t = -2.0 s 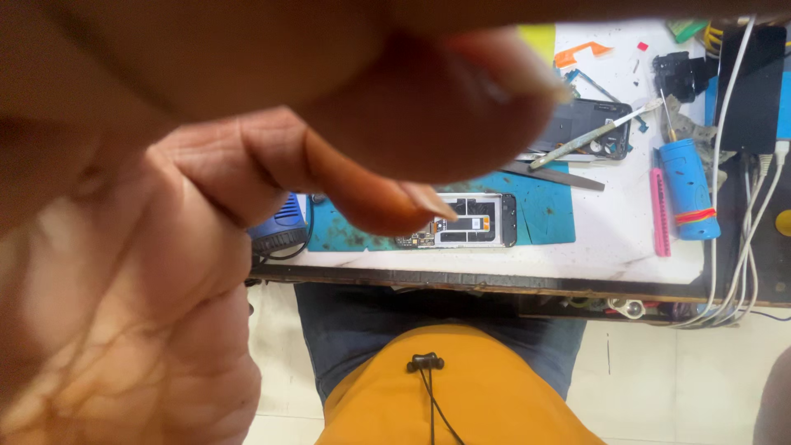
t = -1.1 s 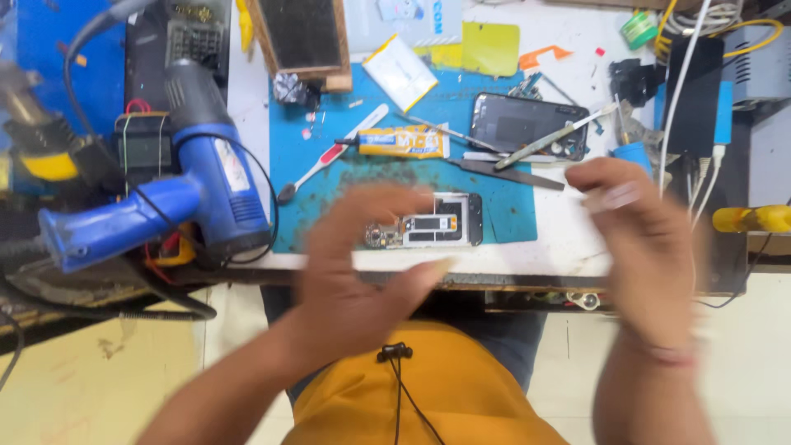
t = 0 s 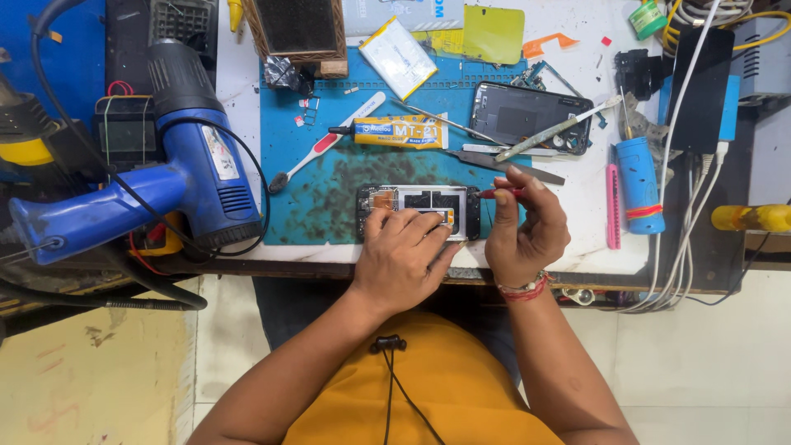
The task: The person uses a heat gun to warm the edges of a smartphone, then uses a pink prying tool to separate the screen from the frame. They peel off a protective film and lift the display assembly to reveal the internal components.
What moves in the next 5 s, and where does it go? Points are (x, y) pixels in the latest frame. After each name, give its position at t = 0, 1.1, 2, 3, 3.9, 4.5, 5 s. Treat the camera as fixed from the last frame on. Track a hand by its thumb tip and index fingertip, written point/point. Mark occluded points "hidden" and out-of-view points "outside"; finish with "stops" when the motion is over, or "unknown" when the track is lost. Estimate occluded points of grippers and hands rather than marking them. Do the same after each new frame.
red precision screwdriver: (497, 194) (491, 182) (493, 182) (501, 204) (508, 235) (490, 236) (497, 232)
right hand: (501, 195)/(526, 178) (494, 188)/(505, 169) (505, 185)/(506, 157) (518, 208)/(546, 179) (521, 243)/(546, 227) (497, 239)/(507, 225) (507, 237)/(516, 222)

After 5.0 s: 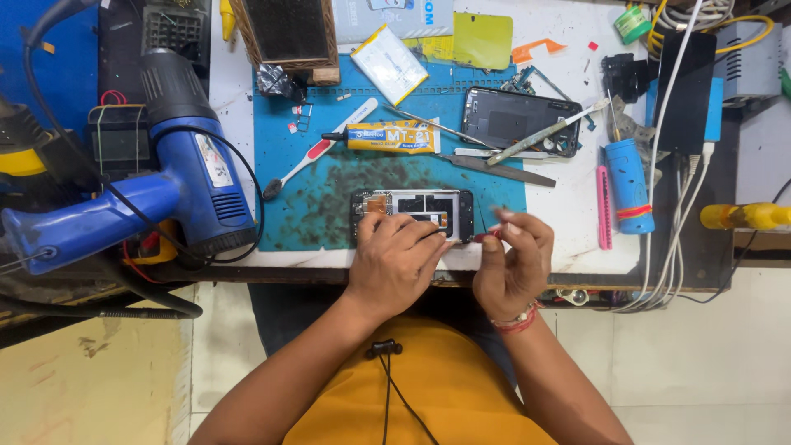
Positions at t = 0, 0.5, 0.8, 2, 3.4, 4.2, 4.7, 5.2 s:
red precision screwdriver: (489, 234) (493, 235) (489, 232) (495, 240) (483, 244) (473, 239) stops
right hand: (500, 239)/(508, 224) (504, 239)/(509, 221) (505, 237)/(509, 218) (508, 248)/(533, 232) (486, 253)/(506, 248) (476, 241)/(487, 231) (461, 242)/(483, 233) (474, 241)/(491, 230)

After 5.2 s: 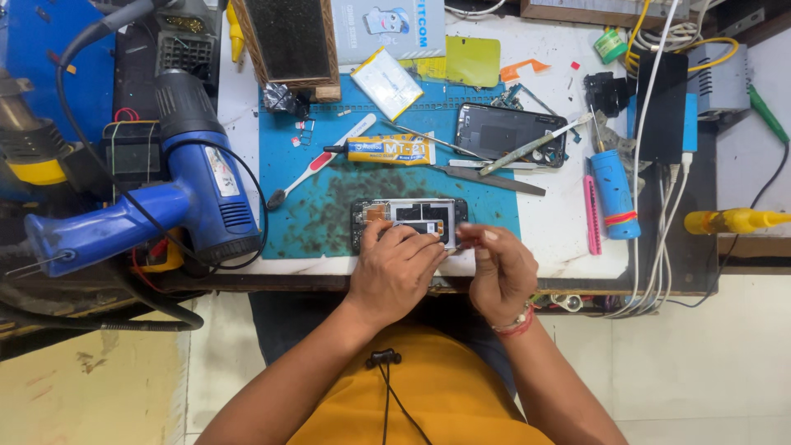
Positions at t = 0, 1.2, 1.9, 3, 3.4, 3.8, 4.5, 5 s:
red precision screwdriver: (468, 242) (477, 242) (497, 238) (505, 215) (475, 235) (526, 241) (524, 196) (575, 210)
left hand: (443, 257)/(442, 247) (442, 256)/(441, 247) (439, 254)/(438, 246) (438, 254)/(437, 246) (435, 250)/(433, 241) (484, 170)/(469, 171) (345, 256)/(330, 243) (402, 264)/(384, 220)
right hand: (468, 245)/(484, 232) (487, 250)/(497, 236) (512, 242)/(545, 222) (515, 219)/(544, 202) (491, 239)/(521, 222) (533, 248)/(572, 231) (530, 204)/(531, 189) (475, 249)/(477, 239)

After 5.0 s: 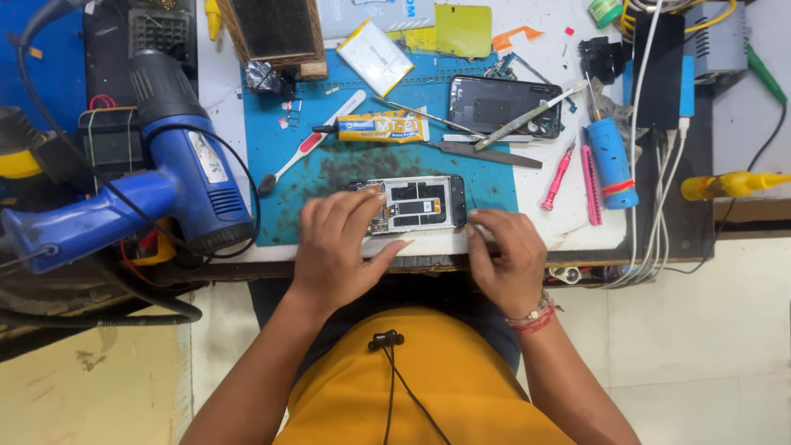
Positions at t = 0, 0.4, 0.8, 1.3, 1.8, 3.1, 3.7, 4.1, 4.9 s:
opened smartphone: (405, 204) (398, 191) (391, 195) (402, 204) (417, 199) stops
red precision screwdriver: (559, 176) (559, 176) (559, 176) (559, 176) (559, 176) (559, 176) (605, 119) (615, 123) (582, 153)
pink prying knife: (591, 184) (591, 184) (591, 184) (591, 184) (591, 184) (580, 175) (661, 169) (681, 192) (617, 180)
blue rotary tool with red band: (612, 163) (612, 163) (612, 163) (612, 163) (620, 152) (624, 138) stops
left hand: (399, 244)/(379, 199) (390, 238)/(377, 170) (392, 239)/(375, 167) (402, 238)/(373, 171) (401, 241)/(375, 171) (416, 236)/(393, 168) stops
right hand: (473, 226)/(474, 215) (383, 214)/(395, 194) (397, 207)/(410, 189) (504, 201)/(518, 193) (613, 184)/(622, 176) (583, 182)/(604, 175) (639, 169)/(649, 142) (697, 165)/(658, 140) (640, 145)/(563, 173)

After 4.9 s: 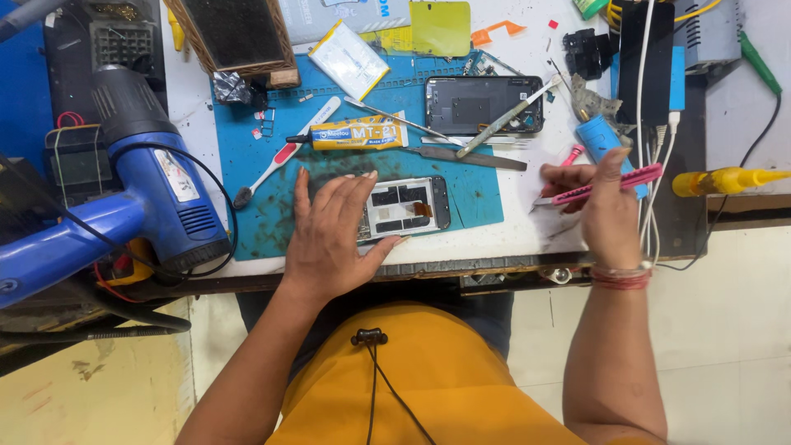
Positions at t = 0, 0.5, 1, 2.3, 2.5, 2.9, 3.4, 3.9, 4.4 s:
pink prying knife: (603, 187) (557, 196) (504, 214) (519, 196) (515, 206) (504, 240) (501, 270) (507, 265) (507, 250)
left hand: (398, 241)/(372, 176) (400, 243)/(374, 178) (402, 244)/(374, 180) (391, 247)/(377, 183) (390, 244)/(374, 178) (389, 243)/(373, 175) (388, 243)/(375, 187) (388, 242)/(368, 209) (388, 243)/(366, 209)
right hand: (628, 148)/(552, 173) (555, 182)/(527, 177) (466, 199)/(469, 187) (472, 196)/(470, 183) (468, 211)/(467, 198) (458, 245)/(455, 233) (455, 253)/(450, 246) (460, 251)/(460, 241) (460, 247)/(456, 238)

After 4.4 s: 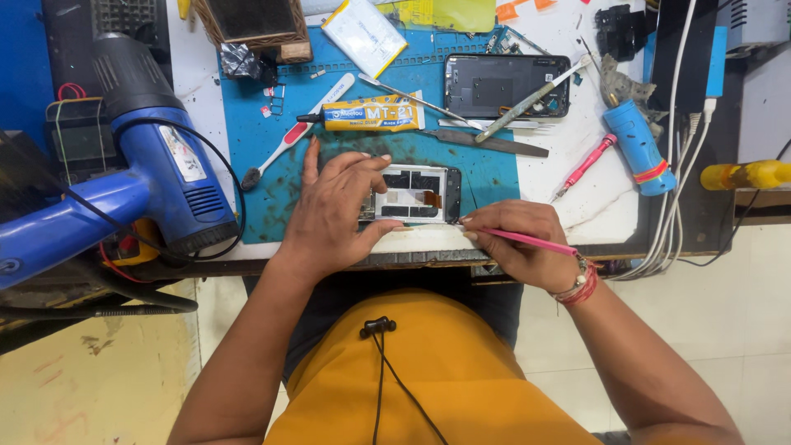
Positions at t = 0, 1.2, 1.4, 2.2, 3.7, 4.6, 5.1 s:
opened smartphone: (400, 193) (401, 194) (400, 192) (398, 197) (403, 195) (400, 149) (394, 181)
pink prying knife: (524, 240) (492, 280) (516, 249) (480, 210) (518, 245) (535, 194) (579, 139)
small black speaker module: (452, 194) (454, 196) (482, 171) (484, 155) stops
left hand: (399, 229)/(377, 194) (397, 229)/(372, 201) (399, 228)/(373, 199) (402, 232)/(377, 200) (385, 234)/(367, 165) (445, 209)/(407, 86) (411, 225)/(382, 148)
right hand: (474, 235)/(470, 226) (470, 244)/(458, 236) (498, 207)/(498, 199) (453, 193)/(463, 169) (494, 209)/(503, 188) (527, 155)/(544, 129) (586, 143)/(625, 92)

